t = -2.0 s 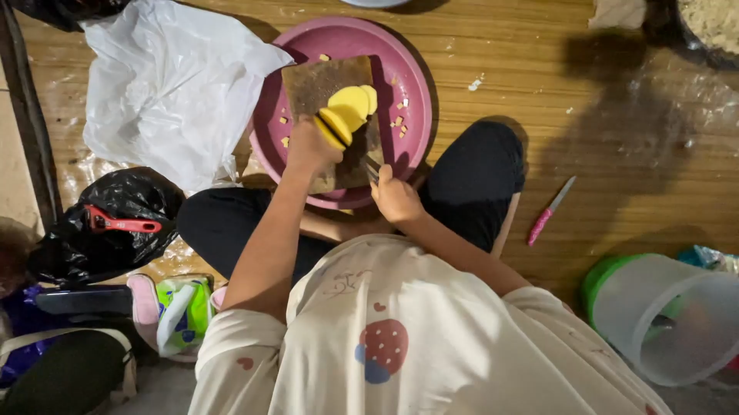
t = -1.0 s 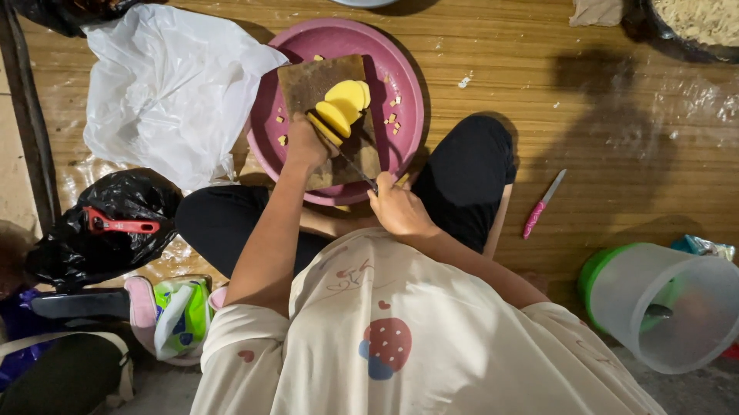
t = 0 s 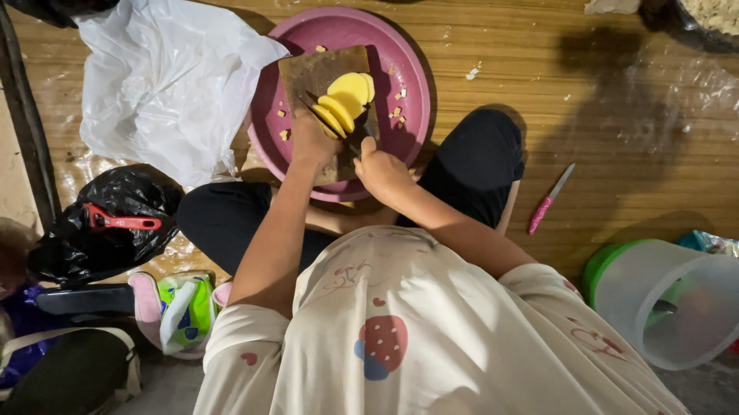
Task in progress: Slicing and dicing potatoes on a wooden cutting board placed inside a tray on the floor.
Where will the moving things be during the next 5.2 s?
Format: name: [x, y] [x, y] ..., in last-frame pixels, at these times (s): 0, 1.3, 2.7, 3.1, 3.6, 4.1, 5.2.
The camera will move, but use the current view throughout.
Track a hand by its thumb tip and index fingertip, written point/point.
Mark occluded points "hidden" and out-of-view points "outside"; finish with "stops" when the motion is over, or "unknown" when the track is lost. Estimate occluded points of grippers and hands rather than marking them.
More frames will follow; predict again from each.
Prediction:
dark-bladed kitchen knife: [338, 129] [369, 152] [352, 170] [350, 168] [332, 142] [352, 157] [341, 158]
peeled yellow potato: [323, 123] [312, 133] [317, 139] [317, 138] [317, 135] [315, 136] [311, 130]
left hand: [337, 144]/[315, 120] [329, 128]/[299, 128] [320, 147]/[307, 125] [322, 148]/[303, 118] [317, 146]/[301, 119] [319, 143]/[304, 117] [317, 135]/[307, 113]
right hand: [358, 160]/[369, 156] [388, 185]/[397, 175] [371, 199]/[384, 196] [369, 194]/[383, 192] [354, 171]/[364, 168] [367, 183]/[377, 178] [358, 184]/[373, 180]

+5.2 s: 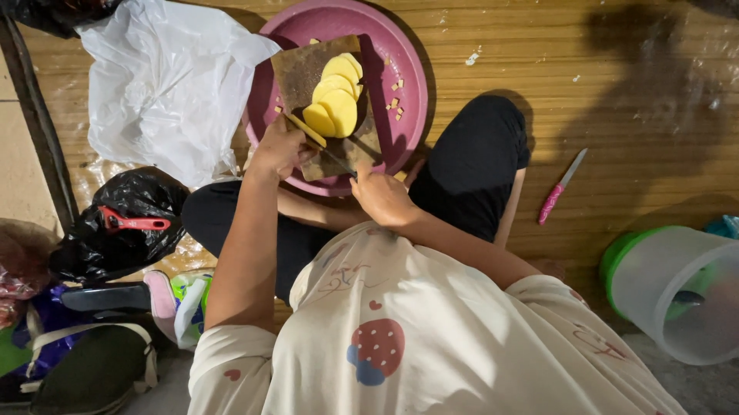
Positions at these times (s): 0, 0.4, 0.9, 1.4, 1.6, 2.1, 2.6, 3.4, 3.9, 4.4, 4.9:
dark-bladed kitchen knife: [334, 158] [316, 136] [333, 147] [345, 156] [366, 177] [385, 201] [343, 151] [342, 139] [343, 136] [346, 137] [337, 126]
peeled yellow potato: [304, 130] [306, 126] [306, 126] [306, 128] [318, 124] [325, 117] [278, 130] [294, 117] [302, 114] [305, 111] [308, 109]
left hand: [308, 135]/[299, 112] [313, 142]/[294, 112] [309, 138]/[291, 111] [308, 138]/[285, 107] [326, 134]/[289, 94] [313, 126]/[297, 110] [283, 128]/[263, 123] [298, 120]/[265, 98] [320, 135]/[291, 90] [318, 135]/[285, 90] [314, 130]/[285, 89]
right hand: [352, 185]/[367, 179] [339, 163]/[352, 154] [357, 176]/[371, 170] [360, 179]/[371, 176] [372, 193]/[383, 185] [392, 219]/[405, 203] [357, 183]/[370, 172] [357, 177]/[369, 171] [364, 173]/[372, 167] [362, 169]/[375, 157] [356, 160]/[369, 151]

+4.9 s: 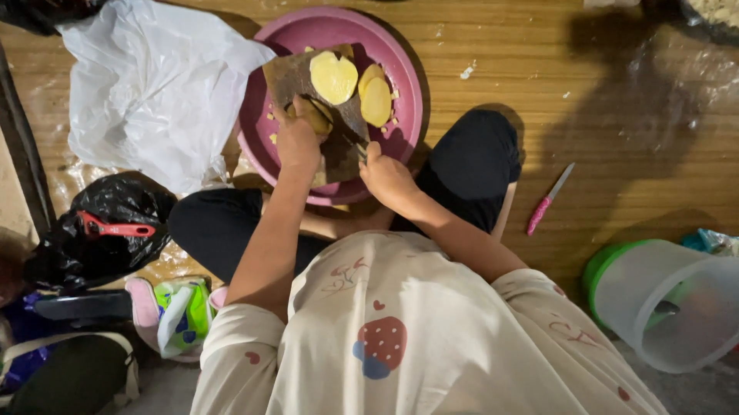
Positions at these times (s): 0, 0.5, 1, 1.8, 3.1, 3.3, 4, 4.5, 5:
dark-bladed kitchen knife: [344, 134] [351, 145] [337, 131] [348, 146] [348, 148] [346, 148] [331, 136] [352, 157] [334, 148]
left hand: [319, 138]/[293, 98] [326, 141]/[292, 98] [322, 138]/[290, 99] [313, 140]/[286, 102] [318, 145]/[283, 104] [318, 144]/[283, 104] [296, 130]/[283, 102] [320, 146]/[279, 103] [315, 146]/[279, 107]
right hand: [362, 166]/[374, 158] [369, 177]/[381, 169] [356, 162]/[369, 154] [365, 177]/[377, 170] [365, 177]/[375, 167] [364, 176]/[375, 167] [351, 163]/[363, 154] [369, 185]/[380, 178] [355, 175]/[366, 167]

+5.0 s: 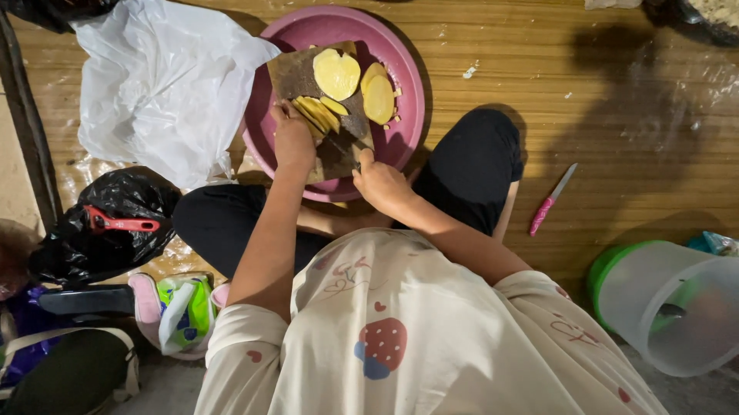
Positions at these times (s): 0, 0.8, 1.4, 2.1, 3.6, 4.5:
dark-bladed kitchen knife: [336, 146] [349, 155] [333, 148] [337, 147] [326, 149] [324, 158]
left hand: [317, 144]/[281, 104] [296, 127]/[282, 100] [317, 142]/[281, 106] [314, 139]/[283, 104] [290, 130]/[292, 128] [288, 132]/[290, 126]
right hand: [356, 174]/[368, 166] [366, 183]/[378, 175] [352, 175]/[362, 169] [358, 177]/[368, 169] [338, 170]/[352, 158] [343, 183]/[355, 179]

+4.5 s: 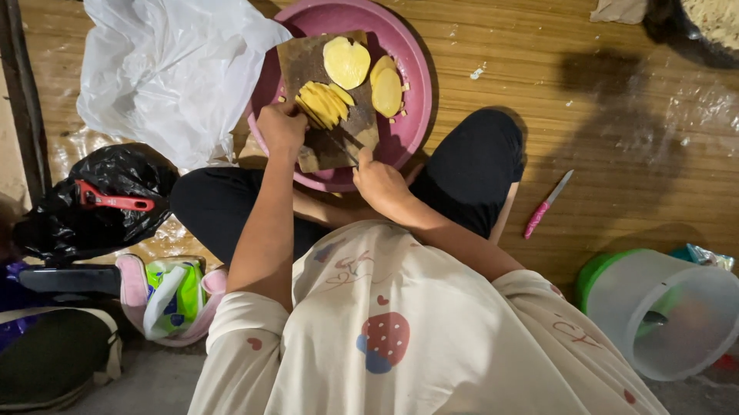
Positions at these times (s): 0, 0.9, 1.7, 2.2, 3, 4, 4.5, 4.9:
dark-bladed kitchen knife: [338, 144] [368, 161] [398, 151] [389, 151] [362, 133] [363, 138] [348, 126] [363, 146]
peeled yellow potato: [321, 105] [322, 104] [338, 103] [338, 113] [326, 112] stops
left hand: [301, 117]/[303, 111] [296, 114]/[289, 102] [354, 105]/[300, 69] [344, 129]/[331, 69] [333, 136]/[303, 95] stops
right hand: [356, 171]/[367, 168] [383, 193]/[395, 182] [408, 190]/[419, 182] [401, 194]/[414, 182] [378, 165]/[392, 159] [381, 172]/[393, 163] [363, 158]/[376, 148] [383, 182]/[395, 176]

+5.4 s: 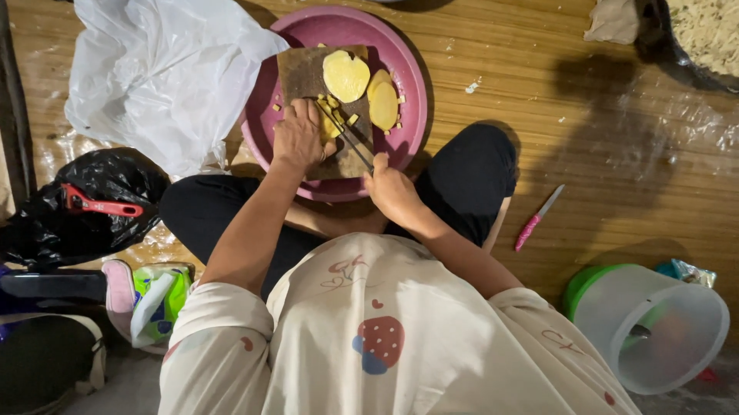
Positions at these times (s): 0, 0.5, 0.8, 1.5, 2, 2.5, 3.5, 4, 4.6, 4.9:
dark-bladed kitchen knife: [351, 143] [358, 154] [356, 153] [337, 134] [351, 153] [340, 149] [343, 151] [333, 145] [349, 158] [341, 151]
right hand: [367, 177]/[381, 167] [377, 192]/[391, 183] [373, 188]/[386, 179] [349, 166]/[363, 157] [369, 189]/[383, 186] [356, 180]/[368, 175] [357, 186]/[368, 181] [352, 178]/[363, 177] [369, 193]/[382, 187] [358, 185]/[368, 178]

